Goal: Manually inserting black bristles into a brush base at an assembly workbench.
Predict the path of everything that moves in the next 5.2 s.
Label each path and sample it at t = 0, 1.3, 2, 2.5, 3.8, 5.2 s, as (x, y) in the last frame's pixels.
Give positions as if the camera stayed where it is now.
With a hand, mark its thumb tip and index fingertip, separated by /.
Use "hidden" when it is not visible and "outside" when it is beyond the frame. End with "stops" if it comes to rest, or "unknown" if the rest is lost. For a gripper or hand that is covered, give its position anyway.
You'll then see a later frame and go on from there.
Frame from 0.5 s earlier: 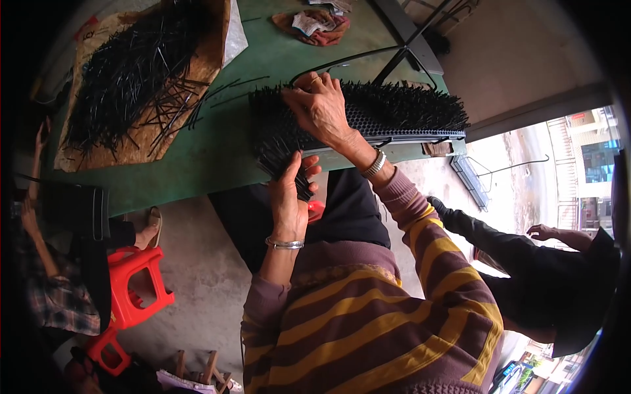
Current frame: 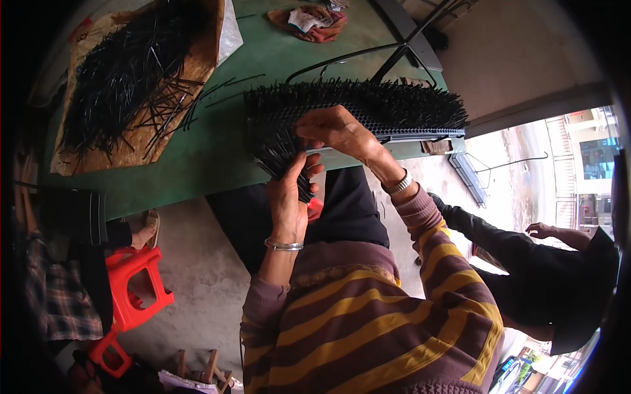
right hand: (300, 132)/(298, 132) (307, 90)/(306, 87) (299, 93)/(297, 89) (300, 96)/(299, 92) (283, 106)/(275, 91) (289, 91)/(288, 84)

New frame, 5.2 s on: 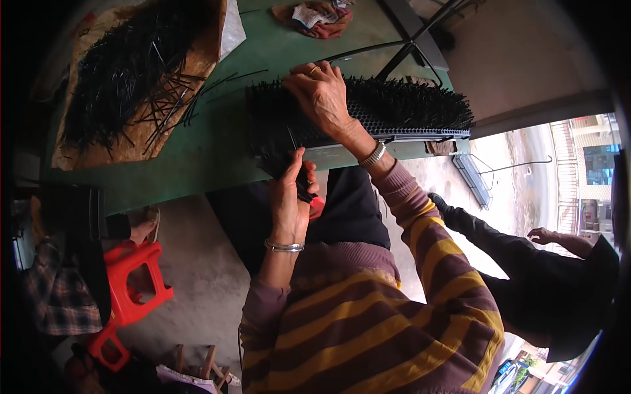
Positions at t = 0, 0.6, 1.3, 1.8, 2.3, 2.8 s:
bundle of black bristles: (283, 166) (284, 167) (290, 166) (293, 160) (290, 158) (297, 163)
left hand: (297, 151)/(302, 151) (296, 153)/(304, 152) (304, 154)/(314, 155) stops
right hand: (291, 87)/(290, 80) (295, 94)/(294, 85) (308, 140)/(305, 132) (319, 84)/(326, 79) (311, 108)/(314, 102) (337, 86)/(340, 83)

